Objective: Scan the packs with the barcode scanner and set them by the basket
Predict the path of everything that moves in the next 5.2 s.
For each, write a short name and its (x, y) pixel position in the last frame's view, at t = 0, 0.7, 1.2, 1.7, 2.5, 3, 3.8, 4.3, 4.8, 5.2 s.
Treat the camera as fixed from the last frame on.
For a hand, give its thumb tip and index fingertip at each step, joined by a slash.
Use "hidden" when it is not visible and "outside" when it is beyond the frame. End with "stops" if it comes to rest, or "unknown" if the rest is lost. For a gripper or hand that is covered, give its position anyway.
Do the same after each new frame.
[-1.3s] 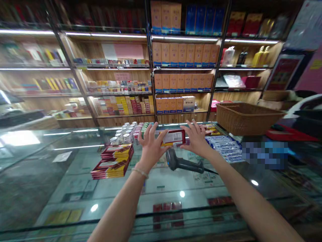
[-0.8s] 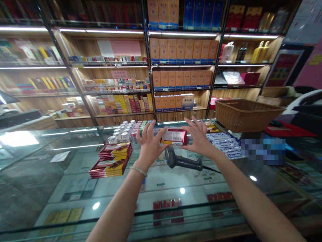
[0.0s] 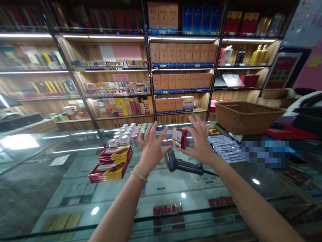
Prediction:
red and yellow chocolate pack: (179, 138) (176, 140) (177, 141) (177, 139) (179, 139) (178, 136) (186, 124) (214, 118) (220, 114) (215, 113)
left hand: (169, 145)/(167, 129) (175, 145)/(172, 147) (168, 142)/(170, 145) (164, 138)/(165, 141) (167, 147)/(166, 132) (167, 146)/(165, 132) (171, 133)/(169, 123) (196, 129)/(194, 118) (205, 124)/(202, 114) (202, 122)/(199, 115)
right hand: (178, 146)/(182, 131) (173, 148)/(175, 136) (173, 148)/(176, 134) (181, 144)/(185, 131) (184, 143)/(187, 132) (185, 139)/(190, 126) (189, 128)/(192, 123) (215, 124)/(217, 121) (223, 122)/(222, 118) (218, 119)/(217, 117)

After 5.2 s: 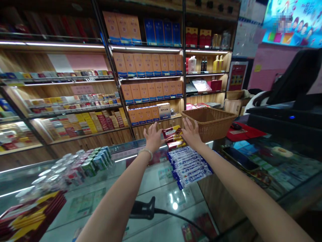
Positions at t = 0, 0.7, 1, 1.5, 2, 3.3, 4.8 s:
red and yellow chocolate pack: (172, 132) (172, 133) (173, 135) (173, 137) (175, 140) stops
left hand: (166, 139)/(163, 131) (168, 139)/(165, 134) (169, 139)/(165, 136) (169, 141)/(165, 138) (168, 140)/(164, 130) (122, 149)/(120, 137) (68, 193)/(73, 173)
right hand: (182, 134)/(181, 131) (182, 133)/(178, 130) (182, 133)/(178, 131) (181, 135)/(178, 133) (179, 137)/(177, 130) (140, 148)/(140, 135) (93, 195)/(101, 177)

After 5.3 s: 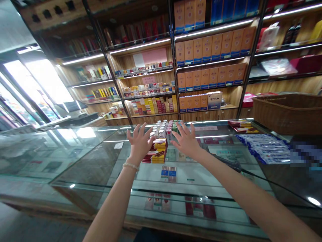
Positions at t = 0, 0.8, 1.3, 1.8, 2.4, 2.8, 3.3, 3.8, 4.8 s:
red and yellow chocolate pack: (158, 142) (156, 143) (156, 142) (167, 127) (199, 122) (206, 124) (208, 130) (213, 131) (209, 132)
left hand: (153, 136)/(152, 129) (150, 145)/(146, 144) (149, 145)/(147, 143) (160, 133)/(157, 131) (191, 131)/(186, 128) (197, 131)/(193, 129) (200, 137)/(195, 133) (202, 137)/(195, 127) (208, 136)/(203, 126)
right hand: (171, 141)/(172, 132) (162, 147)/(166, 140) (164, 145)/(165, 140) (176, 132)/(178, 125) (211, 129)/(210, 120) (216, 129)/(216, 122) (220, 129)/(220, 131) (223, 126)/(223, 129) (215, 133)/(209, 131)

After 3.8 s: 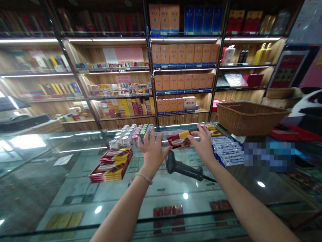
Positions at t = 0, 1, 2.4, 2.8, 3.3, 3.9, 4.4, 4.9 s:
red and yellow chocolate pack: (180, 139) (174, 142) (178, 141) (176, 142) (165, 135) (163, 138) stops
dark gray handheld barcode scanner: (181, 168) (181, 168) (181, 168) (181, 168) (177, 167) (179, 164) (190, 140) (184, 154)
left hand: (169, 146)/(162, 135) (174, 146)/(169, 134) (173, 153)/(166, 129) (172, 154)/(170, 135) (163, 144)/(157, 130) (160, 147)/(157, 133) stops
right hand: (189, 134)/(189, 137) (178, 143)/(175, 140) (186, 147)/(186, 134) (184, 148)/(183, 135) (173, 157)/(180, 134) (177, 173)/(179, 163) (188, 149)/(185, 140) (183, 163)/(182, 155)

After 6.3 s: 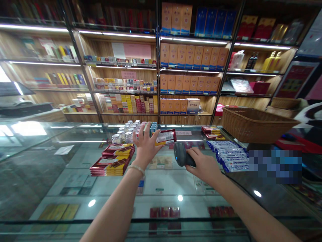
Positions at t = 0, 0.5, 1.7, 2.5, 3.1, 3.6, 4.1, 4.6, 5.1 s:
red and yellow chocolate pack: (165, 138) (164, 138) (175, 140) (182, 141) (180, 142) (179, 137) (180, 138) (182, 136) (182, 133)
dark gray handheld barcode scanner: (185, 157) (182, 163) (185, 165) stops
left hand: (162, 145)/(159, 132) (162, 145)/(159, 132) (171, 149)/(169, 133) (175, 150)/(177, 133) (179, 146)/(177, 146) (168, 136)/(167, 141) (167, 137)/(165, 129) (169, 145)/(167, 128) (170, 141)/(168, 128)
right hand: (188, 165)/(185, 154) (184, 170)/(183, 161) (185, 148)/(184, 132) (183, 149)/(185, 132) (181, 149)/(180, 136) (187, 143)/(191, 129) (190, 144)/(193, 130) (191, 142)/(194, 130) (193, 139)/(195, 125)

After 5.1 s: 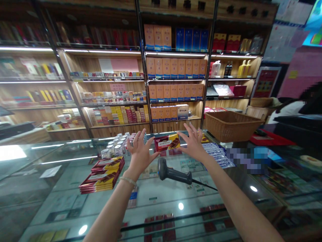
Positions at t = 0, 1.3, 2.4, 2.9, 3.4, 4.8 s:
red and yellow chocolate pack: (167, 143) (199, 131) (198, 138) stops
left hand: (157, 151)/(154, 140) (198, 135)/(192, 131) (198, 141)/(192, 139) (198, 140)/(192, 135) (196, 139)/(196, 140) (188, 131)/(183, 123)
right hand: (178, 147)/(178, 134) (211, 133)/(211, 130) (209, 138)/(208, 137) (208, 138)/(207, 136) (203, 137)/(205, 138) (196, 133)/(196, 124)

